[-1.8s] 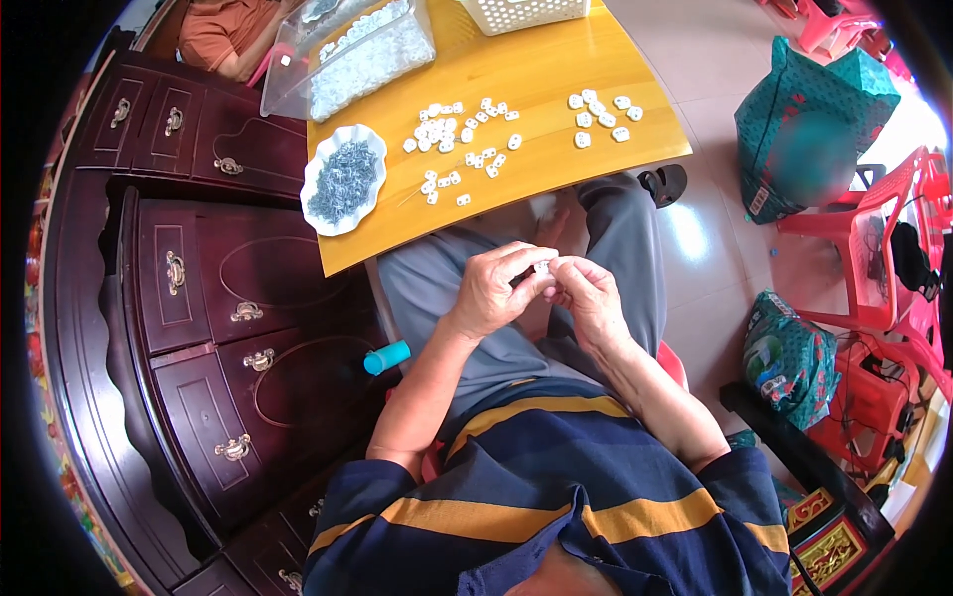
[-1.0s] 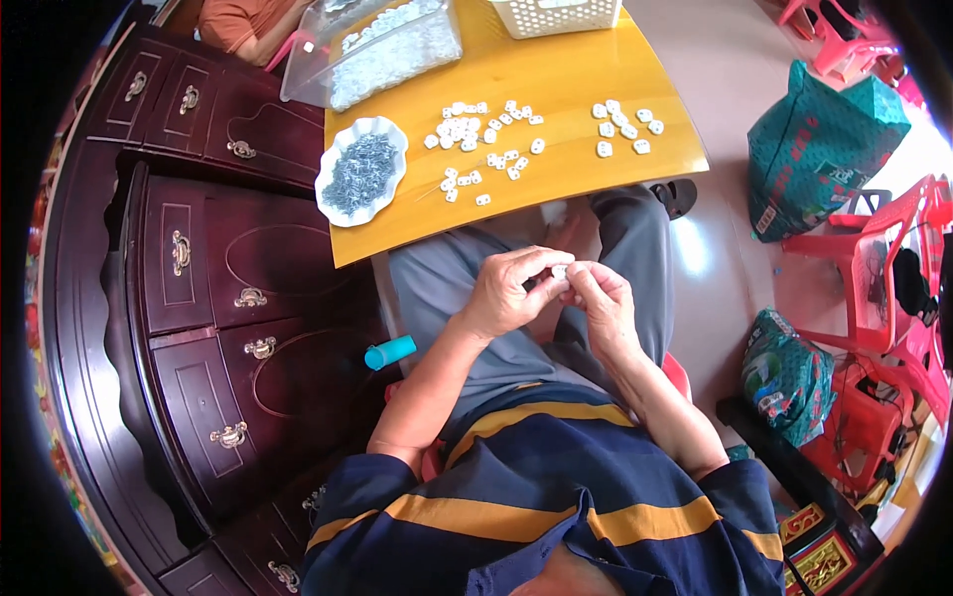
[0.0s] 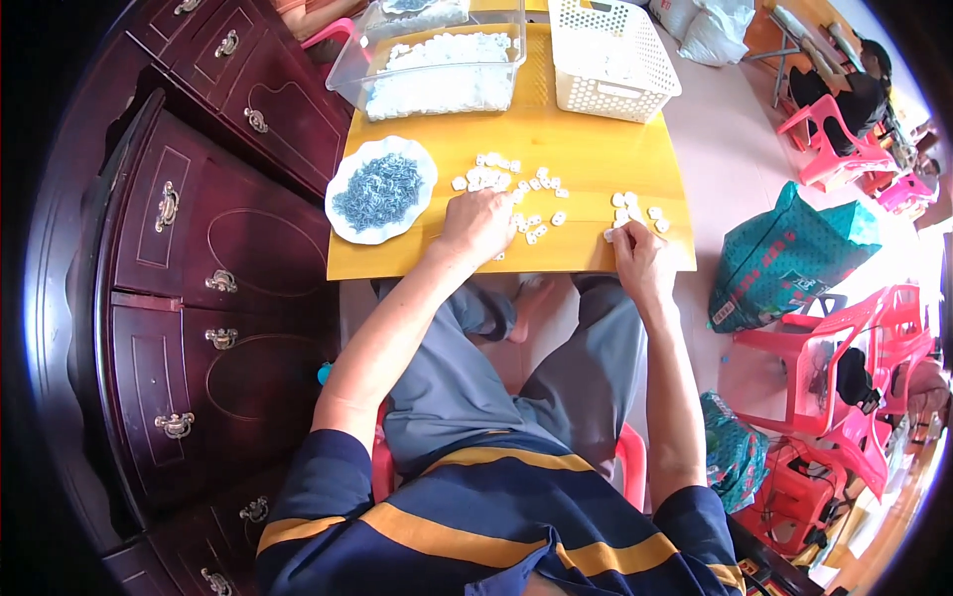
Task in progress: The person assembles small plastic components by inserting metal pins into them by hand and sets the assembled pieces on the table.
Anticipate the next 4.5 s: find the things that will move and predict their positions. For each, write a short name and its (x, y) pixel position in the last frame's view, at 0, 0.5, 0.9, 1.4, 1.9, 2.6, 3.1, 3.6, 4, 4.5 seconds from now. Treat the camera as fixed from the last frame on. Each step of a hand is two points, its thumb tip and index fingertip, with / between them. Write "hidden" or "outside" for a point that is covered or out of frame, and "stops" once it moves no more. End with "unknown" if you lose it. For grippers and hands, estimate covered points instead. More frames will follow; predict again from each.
left hand: (509, 214)/(503, 212) (478, 241)/(473, 239) (469, 277)/(468, 275) (474, 279)/(471, 275) (454, 287)/(452, 282) (467, 297)/(465, 294) (475, 300)/(473, 295) (513, 317)/(514, 313) (523, 327)/(525, 325) (506, 345)/(507, 331)
right hand: (618, 229)/(623, 241) (552, 242)/(559, 240) (506, 252)/(514, 245) (494, 247)/(504, 241) (493, 249)/(514, 246) (503, 256)/(520, 254) (503, 256)/(517, 253) (525, 304)/(525, 305) (532, 317)/(534, 321) (516, 340)/(516, 342)

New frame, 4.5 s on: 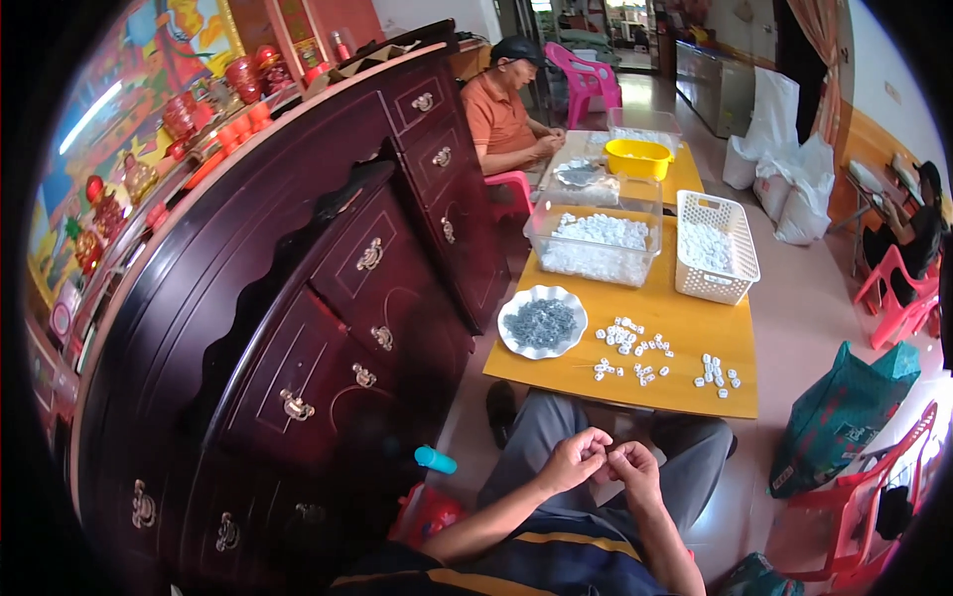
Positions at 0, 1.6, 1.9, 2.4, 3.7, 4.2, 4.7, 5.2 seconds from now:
left hand: (606, 455)/(609, 445) (606, 459)/(618, 436) (609, 453)/(615, 427) (617, 445)/(622, 420) stops

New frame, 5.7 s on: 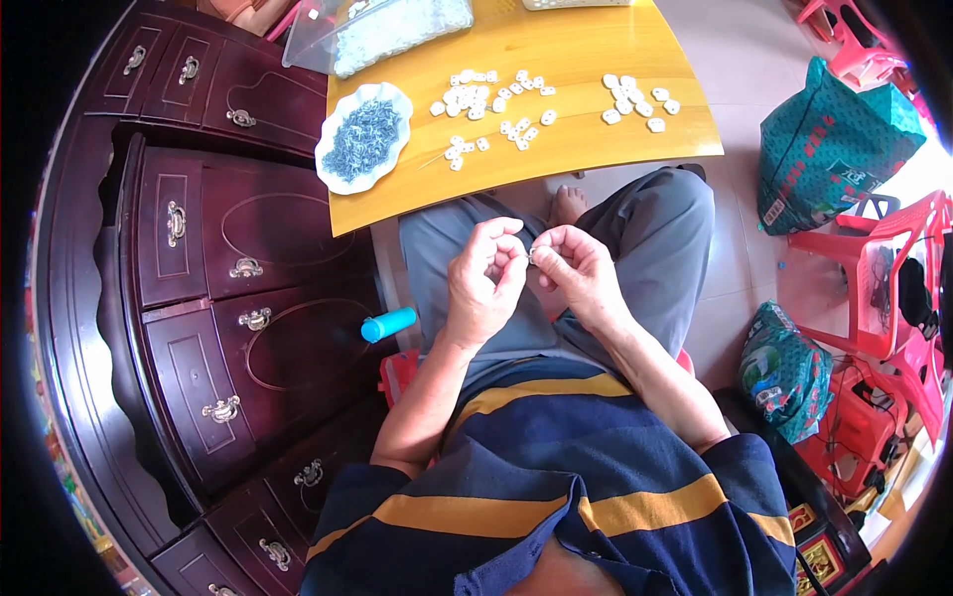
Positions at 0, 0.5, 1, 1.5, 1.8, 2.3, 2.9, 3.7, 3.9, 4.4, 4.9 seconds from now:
small white plastic base: (532, 256) (530, 256) (532, 256) (534, 257) (536, 256) (540, 249) (554, 234) (549, 240) (546, 243) (543, 246) (537, 249)
left hand: (521, 256)/(517, 227) (521, 253)/(518, 225) (523, 251)/(517, 223) (523, 255)/(522, 224) (526, 255)/(526, 224) (525, 249)/(525, 213) (509, 238)/(512, 226) (461, 118)/(458, 117) (467, 113)/(463, 112) (466, 124)/(459, 123) (525, 238)/(522, 240)

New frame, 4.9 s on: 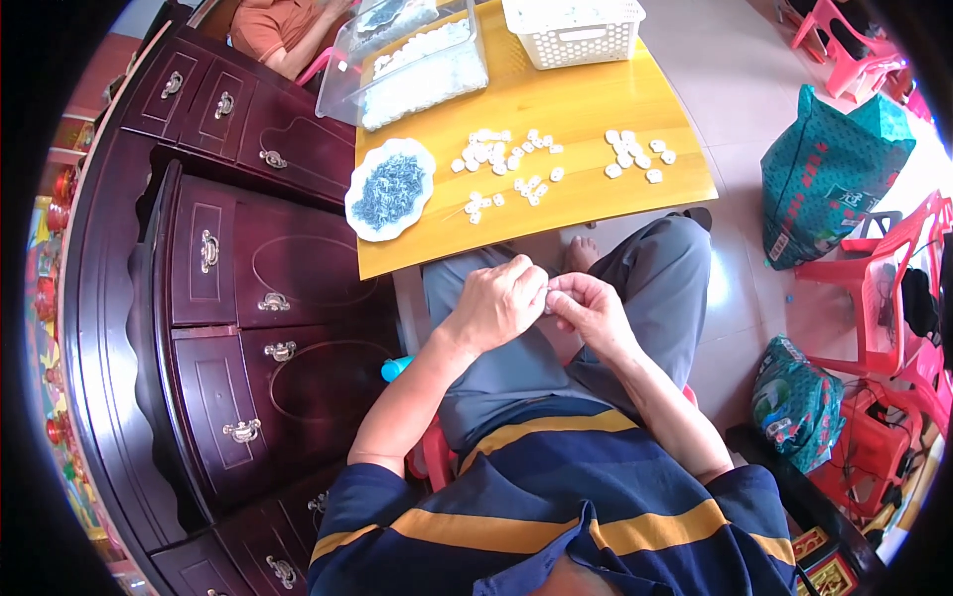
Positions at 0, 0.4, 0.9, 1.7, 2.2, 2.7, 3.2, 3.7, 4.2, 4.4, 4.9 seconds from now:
small white plastic base: (548, 295) (540, 337) (525, 357) hidden hidden hidden hidden hidden (567, 299) (564, 300) (557, 300)
left hand: (537, 285)/(534, 286) (526, 331)/(523, 328) (511, 342)/(507, 342) (514, 338)/(509, 336) (516, 335)/(514, 335) (508, 328)/(507, 332) (517, 338)/(516, 346) (514, 327)/(519, 331) (552, 297)/(555, 303) (548, 293)/(552, 297) (542, 296)/(545, 299)
right hand: (551, 293)/(547, 293) (537, 328)/(535, 332) (522, 350)/(520, 352) (528, 345)/(532, 342) (528, 340)/(529, 341) (538, 302)/(538, 308) (547, 159)/(552, 159) (574, 183)/(571, 184) (576, 284)/(574, 289) (572, 292)/(570, 292) (562, 295)/(561, 295)

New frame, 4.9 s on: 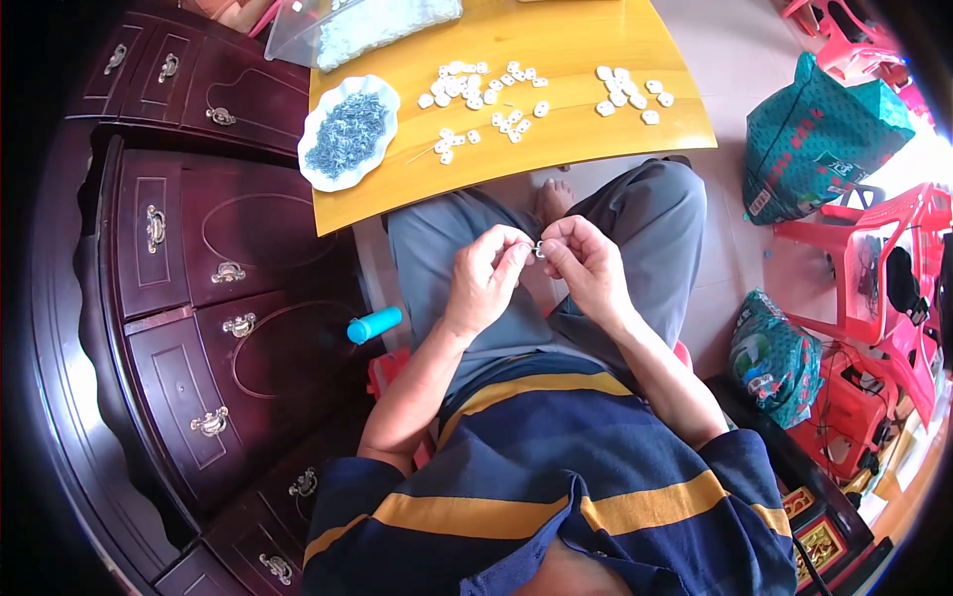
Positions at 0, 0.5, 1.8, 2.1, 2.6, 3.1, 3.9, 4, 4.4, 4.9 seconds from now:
small white plastic base: (541, 249) (539, 251) (536, 249) (536, 251) (538, 244) (547, 231) (566, 212) (568, 212) (575, 210) (593, 201)
small metal pin: (532, 247) (530, 250) (533, 249) (533, 251) (535, 244) (541, 225) (562, 205) (564, 203) hidden hidden
left hand: (525, 245)/(527, 248) (522, 246)/(524, 250) (523, 245)/(524, 250) (523, 245)/(524, 252) (523, 236)/(528, 240) (509, 209)/(511, 203) (542, 111)/(533, 107) (542, 112)/(533, 108) (549, 131)/(543, 128) (596, 280)/(597, 269)
right hand: (546, 244)/(545, 244) (544, 246)/(542, 246) (543, 242)/(541, 243) (541, 242)/(541, 244) (544, 238)/(543, 238) (559, 226)/(550, 218) (577, 208)/(570, 201) (579, 207)/(572, 199) (587, 206)/(579, 197) (599, 202)/(596, 193)

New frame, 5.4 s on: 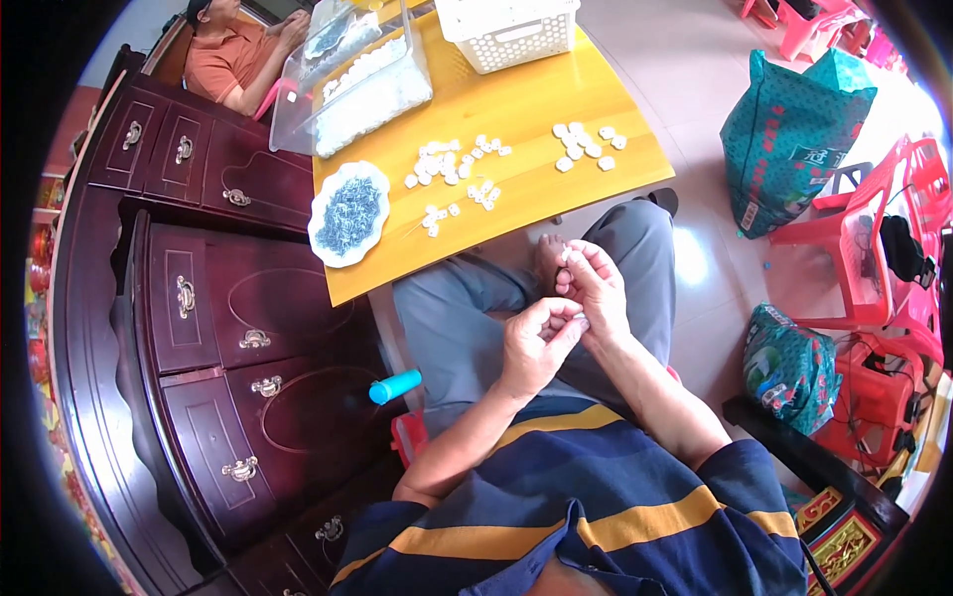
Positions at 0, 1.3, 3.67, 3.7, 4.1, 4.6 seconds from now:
small white plastic base: (567, 253) (528, 285) (532, 282) (532, 281) (529, 278) (524, 285)
white plastic cover with holes: (579, 317) (514, 277) (527, 277) (527, 276) (527, 276) (524, 283)
left hand: (580, 322)/(578, 312) (503, 276)/(508, 266) (518, 275)/(522, 267) (519, 274)/(523, 267) (524, 285)/(523, 271) (530, 295)/(528, 267)
right hand: (572, 254)/(570, 246) (535, 282)/(530, 276) (537, 279)/(531, 273) (537, 278)/(531, 273) (534, 278)/(525, 280) (542, 276)/(532, 281)

